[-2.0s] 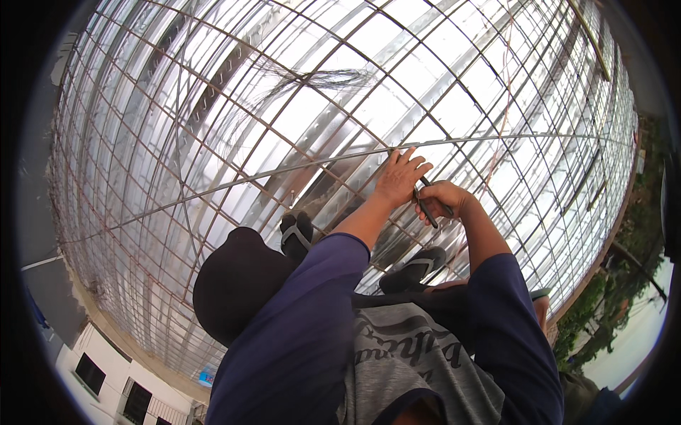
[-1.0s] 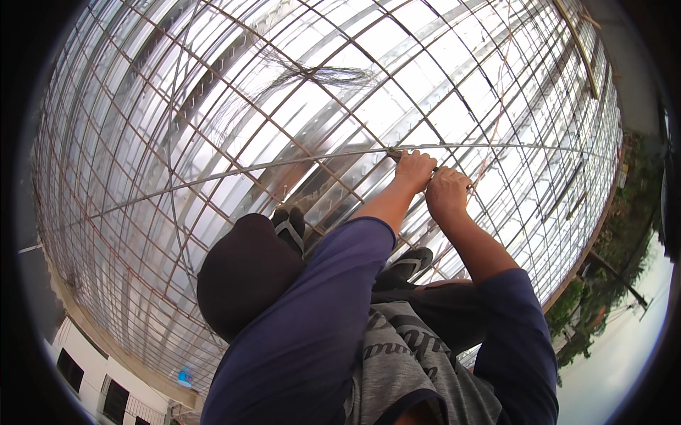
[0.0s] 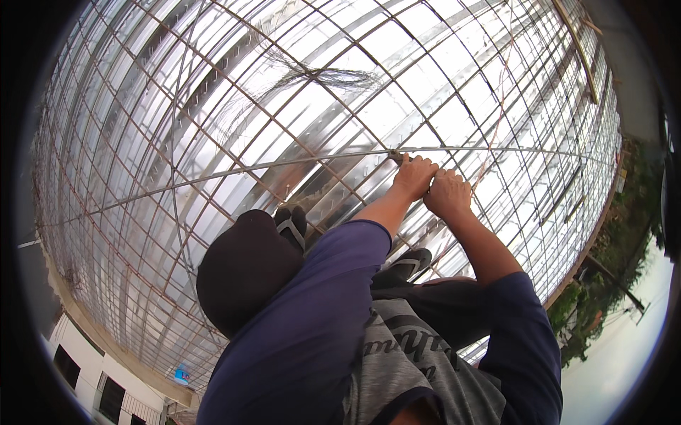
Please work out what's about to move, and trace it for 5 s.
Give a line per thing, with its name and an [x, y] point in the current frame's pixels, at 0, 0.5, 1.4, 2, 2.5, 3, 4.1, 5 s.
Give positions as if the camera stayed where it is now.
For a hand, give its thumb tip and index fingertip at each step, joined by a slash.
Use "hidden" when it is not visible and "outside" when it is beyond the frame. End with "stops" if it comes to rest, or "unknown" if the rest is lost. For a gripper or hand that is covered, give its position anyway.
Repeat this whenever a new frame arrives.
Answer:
pincer pliers with black and orange handles: [424, 173] [417, 182] [417, 187] [424, 176] [415, 186] [422, 185] [412, 195] [402, 169]
long thin orange cord: [499, 112] [499, 112] [499, 112] [499, 112] [499, 112] [499, 112] [499, 112] [498, 127]
left hand: [431, 180]/[430, 173] [421, 184]/[422, 176] [417, 185]/[425, 172] [429, 184]/[428, 179] [417, 188]/[421, 174] [418, 192]/[428, 175] [382, 173]/[385, 174] [390, 122]/[391, 124]
right hand: [434, 192]/[441, 185] [420, 202]/[426, 209] [421, 202]/[420, 209] [441, 192]/[446, 185] [423, 205]/[420, 216] [428, 206]/[433, 209] [423, 226]/[416, 209] [462, 179]/[471, 176]

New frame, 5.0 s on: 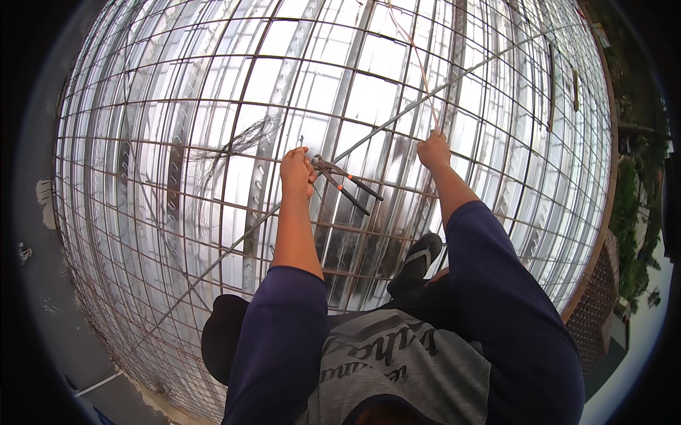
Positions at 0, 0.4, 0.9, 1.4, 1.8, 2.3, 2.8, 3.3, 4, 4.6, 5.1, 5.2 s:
pincer pliers with black and orange handles: [340, 181] [340, 181] [340, 181] [339, 181] [335, 187] [284, 89] [297, 0] [323, 76] [362, 63] [370, 62] [377, 55] [378, 54]
short piece of thin tie wire: [301, 142] [327, 140] [394, 127] [424, 129] hidden hidden hidden hidden [457, 146] [456, 143] [439, 125] [436, 122]
long thin orange cord: [422, 69] [437, 80] [494, 76] stops
left hand: [302, 149]/[306, 149] [325, 147]/[329, 148] [380, 129]/[385, 130] [340, 177]/[328, 187] [340, 177]/[323, 186] [289, 77]/[280, 72] [316, 3]/outside [327, 83]/[312, 72] [366, 82]/[361, 65] [366, 82]/[362, 66] [399, 65]/[394, 63] [412, 76]/[405, 76]
right hand: [422, 144]/[432, 135] [449, 136]/[451, 138] [420, 138]/[413, 136] [433, 133]/[432, 133] [459, 148]/[457, 148] [458, 156]/[457, 157] [458, 160]/[456, 158] [463, 159]/[462, 162] [458, 150]/[454, 151] [461, 146]/[455, 145] [428, 135]/[423, 131] [427, 131]/[423, 128]

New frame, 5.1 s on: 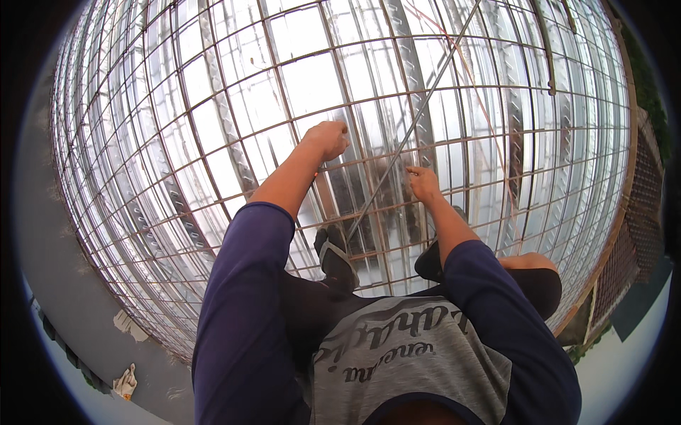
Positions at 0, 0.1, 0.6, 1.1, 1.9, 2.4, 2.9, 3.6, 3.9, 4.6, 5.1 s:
pincer pliers with black and orange handles: [317, 166] [317, 167] [317, 167] [317, 167] [317, 167] [317, 167] [317, 167] [317, 167] [317, 167] [311, 163] [351, 129]
short piece of thin tie wire: [418, 174] [414, 171] [392, 156] [393, 154] [391, 155] [395, 166] [392, 158] [392, 153] [386, 156] [394, 155] [398, 154]
left hand: [347, 143]/[342, 133] [367, 142]/[360, 136] [388, 146]/[382, 144] [387, 150]/[379, 149] [383, 158]/[385, 155] [411, 172]/[412, 179] [387, 155]/[386, 158] [358, 99]/[343, 109] [244, 90]/[233, 101] [315, 181]/[299, 165] [359, 129]/[343, 123]
right hand: [412, 176]/[407, 169] [410, 171]/[406, 164] [403, 164]/[398, 159] [402, 161]/[399, 163] [389, 158]/[392, 169] [398, 161]/[396, 166] [398, 164]/[393, 166] [390, 156]/[392, 162] [387, 155]/[384, 160] [395, 151]/[391, 165] [384, 160]/[393, 123]

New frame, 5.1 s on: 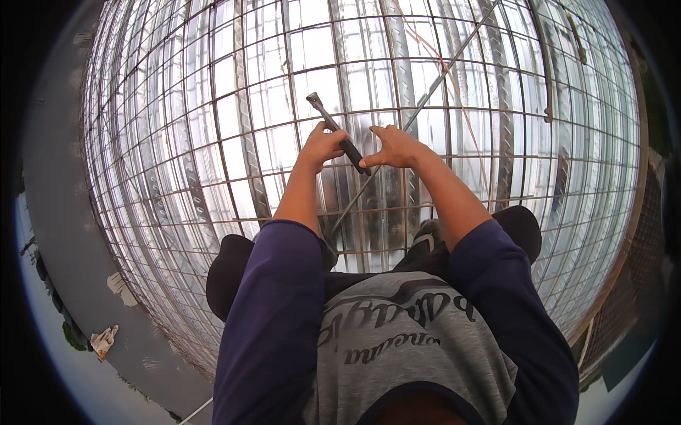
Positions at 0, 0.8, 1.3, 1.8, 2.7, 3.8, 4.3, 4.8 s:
pincer pliers with black and orange handles: [338, 133] [430, 165] [425, 163] [425, 169] [422, 195] [420, 196] [420, 190] [426, 189]
left hand: [345, 133]/[336, 128] [398, 167]/[399, 170] [392, 166]/[392, 168] [393, 169]/[394, 173] [392, 173]/[391, 174] [389, 171]/[389, 172] [390, 172]/[390, 174] [395, 178]/[389, 162]
right hand: [362, 162]/[378, 132] [435, 184]/[430, 159] [431, 174]/[431, 173] [431, 181]/[435, 180] [417, 214]/[420, 213] [417, 217]/[419, 215] [420, 208]/[420, 203] [419, 204]/[425, 201]

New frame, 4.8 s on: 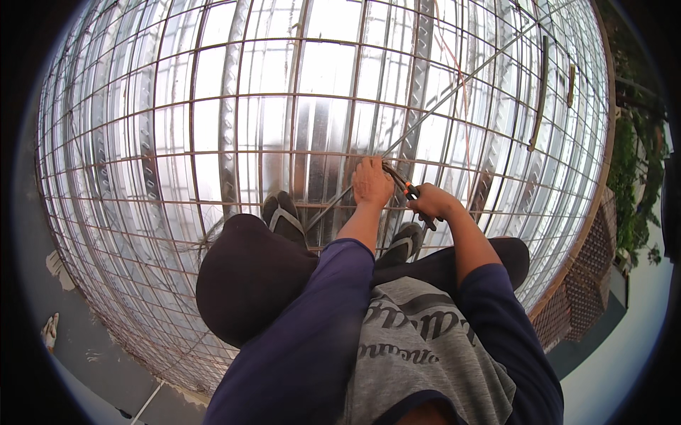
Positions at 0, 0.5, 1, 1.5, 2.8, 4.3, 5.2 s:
pincer pliers with black and orange handles: [409, 191] [412, 189] [416, 188] [420, 180] [422, 174] [415, 183] [411, 189]
left hand: [386, 177]/[381, 159] [408, 186]/[414, 176] [420, 199]/[423, 172] [412, 180]/[415, 172] [420, 178]/[422, 172] [422, 189]/[425, 184] [415, 193]/[421, 180]
right hand: [412, 208]/[415, 205] [422, 206]/[426, 193] [424, 202]/[430, 211] [433, 185]/[437, 168] [437, 186]/[439, 185] [430, 199]/[435, 193] [420, 204]/[423, 212]

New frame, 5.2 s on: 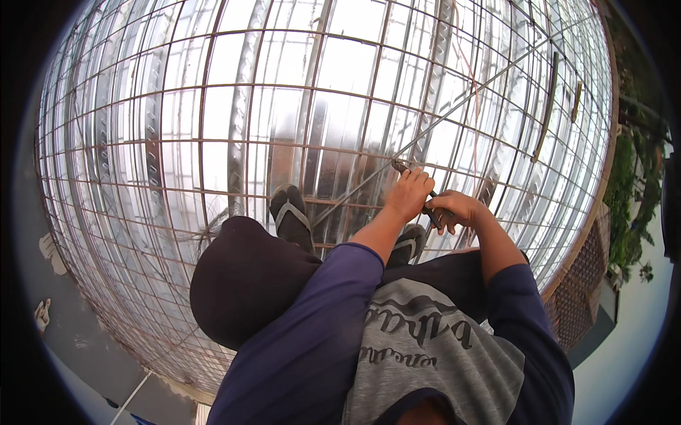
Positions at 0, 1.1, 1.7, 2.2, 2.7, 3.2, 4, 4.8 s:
pincer pliers with black and orange handles: [421, 191] [412, 190] [420, 192] [418, 192] [416, 191] [412, 195] [404, 171] [382, 164]
short piece of thin tie wire: hidden [381, 160] [384, 161] [383, 161] [384, 161] [387, 163] [384, 98] [469, 117]
left hand: [424, 195]/[430, 184] [383, 173]/[381, 175] [380, 172]/[380, 174] [381, 172]/[382, 176] [384, 173]/[384, 174] [386, 174]/[386, 176] [382, 110]/[384, 112] [465, 106]/[465, 107]
right hand: [430, 207]/[431, 214] [432, 221]/[426, 206] [436, 221]/[428, 213] [435, 222]/[423, 206] [421, 214]/[427, 218] [405, 215]/[422, 225] [405, 194]/[411, 195] [458, 131]/[470, 123]

